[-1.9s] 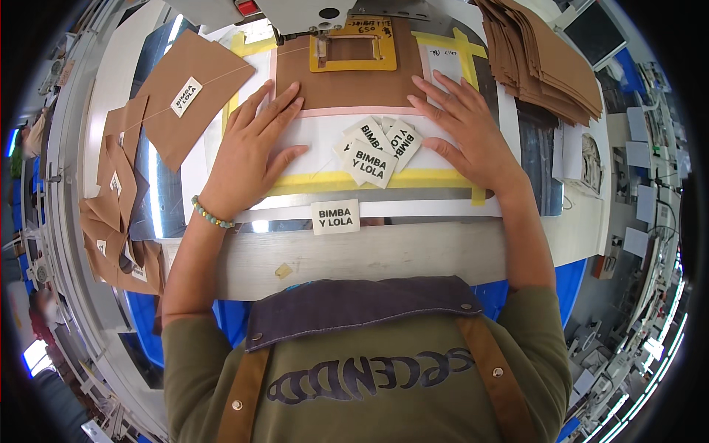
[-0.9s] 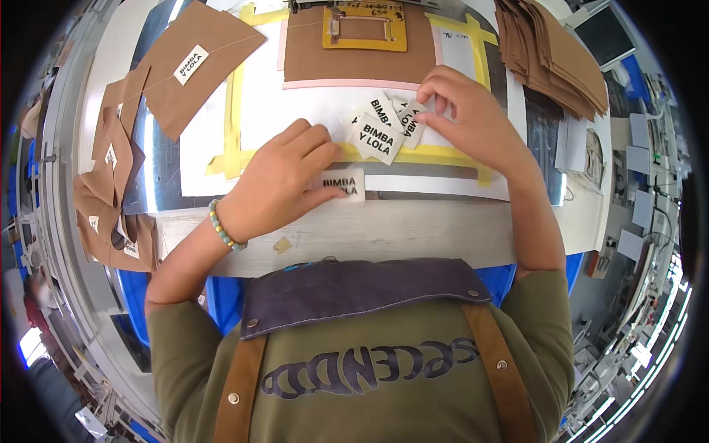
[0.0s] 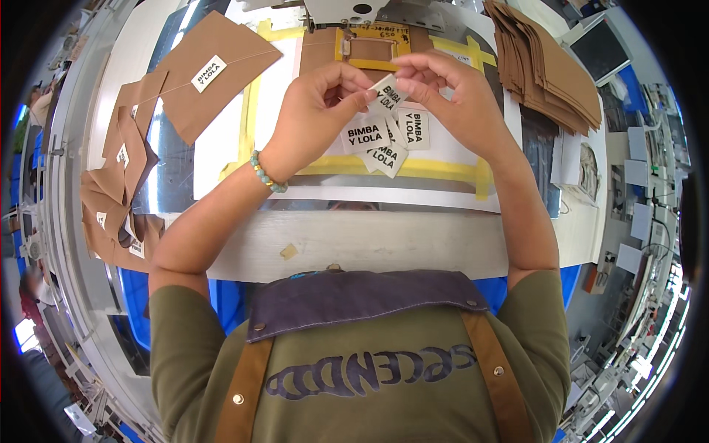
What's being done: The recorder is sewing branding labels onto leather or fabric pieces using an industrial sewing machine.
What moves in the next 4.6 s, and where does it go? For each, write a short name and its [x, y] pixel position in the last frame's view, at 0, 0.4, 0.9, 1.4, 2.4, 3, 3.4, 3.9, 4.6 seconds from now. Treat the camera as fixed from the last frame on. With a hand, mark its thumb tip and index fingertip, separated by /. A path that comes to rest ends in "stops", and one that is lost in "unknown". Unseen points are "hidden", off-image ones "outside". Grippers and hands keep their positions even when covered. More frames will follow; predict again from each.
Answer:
white BIMBA Y LOLA label: [387, 95] [382, 58] [371, 50] [371, 50] [369, 49] [365, 37] [338, 37] stops
left hand: [374, 101]/[370, 93] [335, 82]/[338, 74] [346, 87]/[358, 57] [345, 83]/[353, 57] [328, 80]/[333, 53] [305, 83]/[316, 51] [312, 86]/[319, 52] [335, 87]/[344, 51] [332, 82]/[343, 55]
right hand: [399, 89]/[393, 72] [391, 50]/[388, 43] [385, 43]/[379, 38] [403, 59]/[386, 51] [393, 64]/[365, 57] [382, 52]/[362, 41] [505, 186]/[476, 135] outside unknown

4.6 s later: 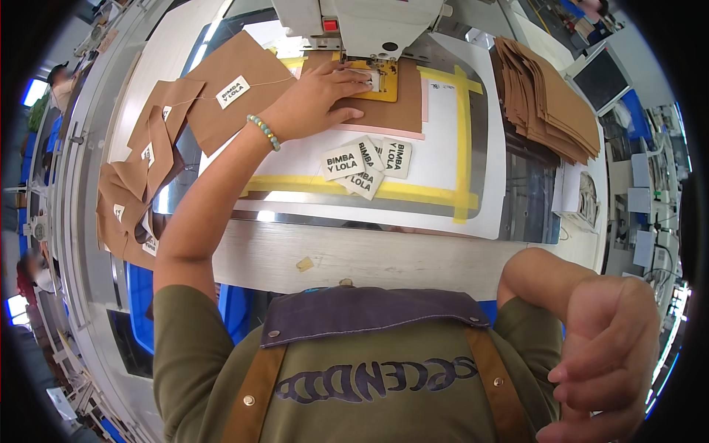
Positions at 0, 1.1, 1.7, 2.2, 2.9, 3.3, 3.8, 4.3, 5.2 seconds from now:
brown leather panel: [363, 97] [363, 97] [390, 97] [372, 95] [369, 98] [384, 94] [311, 82] [273, 76] [286, 71]
brown leather panel with sewn label: [234, 92] [234, 92] [234, 92] [234, 92] [234, 92] [234, 92] [234, 86] [211, 73] [209, 73]
brown leather panel: hidden hidden hidden hidden hidden hidden hidden [563, 103] [531, 91]
white BIMBA Y LOLA label: [363, 80] [363, 80] [363, 80] [373, 91] [375, 93] [389, 90] [312, 83] [271, 76] [284, 69]
left hand: [354, 112]/[365, 87] [315, 100]/[322, 64] [345, 95]/[347, 85] [290, 118]/[306, 106] [302, 125]/[313, 117] [319, 120]/[336, 109] [249, 116]/[256, 108] [210, 101]/[217, 91] [412, 143]/[433, 125]

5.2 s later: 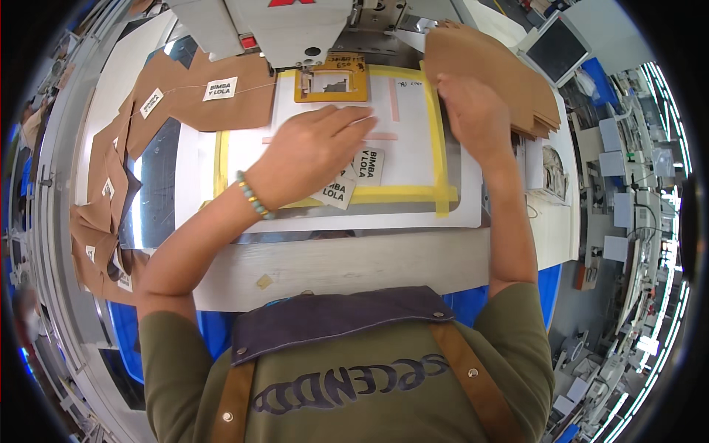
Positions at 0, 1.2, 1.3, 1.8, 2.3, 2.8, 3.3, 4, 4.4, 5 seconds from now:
brown leather panel: [476, 69] [393, 83] [392, 81] [386, 78] [339, 106] [339, 110] [334, 105] [333, 94] [334, 99] [331, 101]
brown leather panel: hidden [396, 127] [393, 127] [395, 120] [419, 79] [498, 43] [496, 75] stops
left hand: [353, 143]/[370, 122] [347, 120]/[358, 112] [344, 117]/[352, 110] [320, 112]/[326, 105] [271, 135]/[280, 121] [270, 141]/[280, 125] [271, 137]/[274, 127] [266, 142]/[278, 123] [269, 155]/[284, 113] [262, 156]/[274, 131]
right hand: [448, 94]/[445, 85] [430, 117]/[429, 106] [436, 118]/[440, 105] [436, 127]/[430, 114] [435, 100]/[422, 89] [549, 78]/[538, 53] [394, 166]/[380, 148] [406, 134]/[397, 122] [395, 157]/[395, 118] [391, 168]/[382, 127]

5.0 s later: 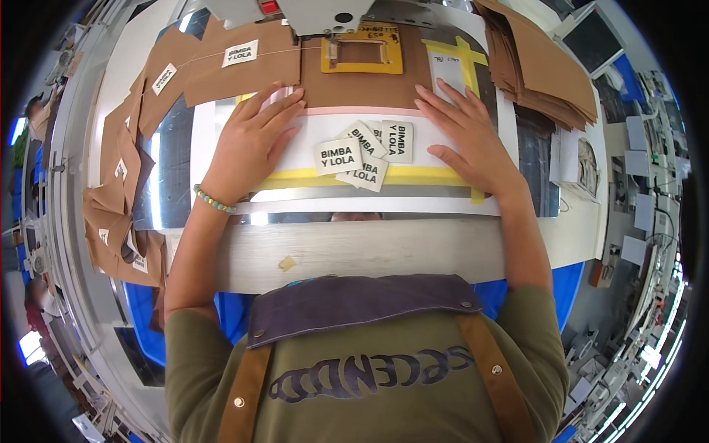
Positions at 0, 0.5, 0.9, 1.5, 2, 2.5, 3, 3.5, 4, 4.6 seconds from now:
white BIMBA Y LOLA label: [398, 142] [398, 142] [398, 142] [398, 142] [398, 142] [398, 142] [411, 117] [370, 122] [367, 56] [361, 58]
left hand: [287, 130]/[300, 103] [283, 127]/[301, 81] [274, 126]/[299, 86] [277, 127]/[299, 92] [284, 131]/[300, 101] [325, 160]/[335, 114] [383, 147]/[379, 103] [358, 124]/[357, 122] [327, 96]/[334, 76] [338, 94]/[347, 64]
right hand: [427, 148]/[419, 103] [427, 152]/[418, 102] [426, 158]/[418, 102] [441, 133]/[439, 83] [430, 143]/[420, 102] [422, 137]/[422, 108] [420, 109]/[411, 97] [378, 114]/[377, 106] [376, 43]/[372, 43] [383, 57]/[374, 52]

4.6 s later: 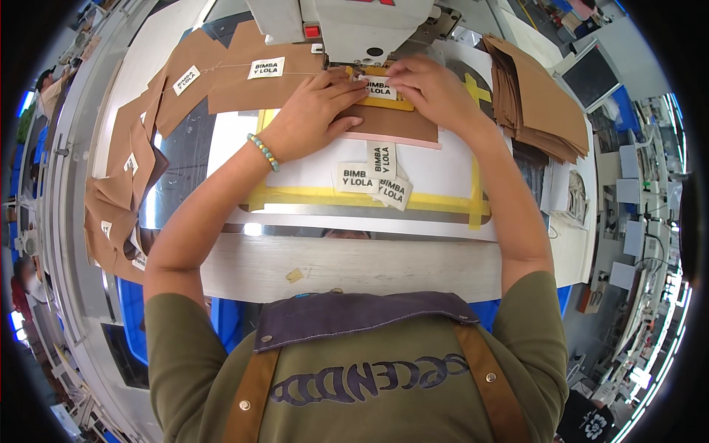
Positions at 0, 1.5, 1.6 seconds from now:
left hand: [354, 119]/[364, 92] [331, 110]/[339, 82] [330, 110]/[338, 81]
right hand: [398, 89]/[389, 82] [398, 103]/[369, 91] [398, 103]/[369, 91]

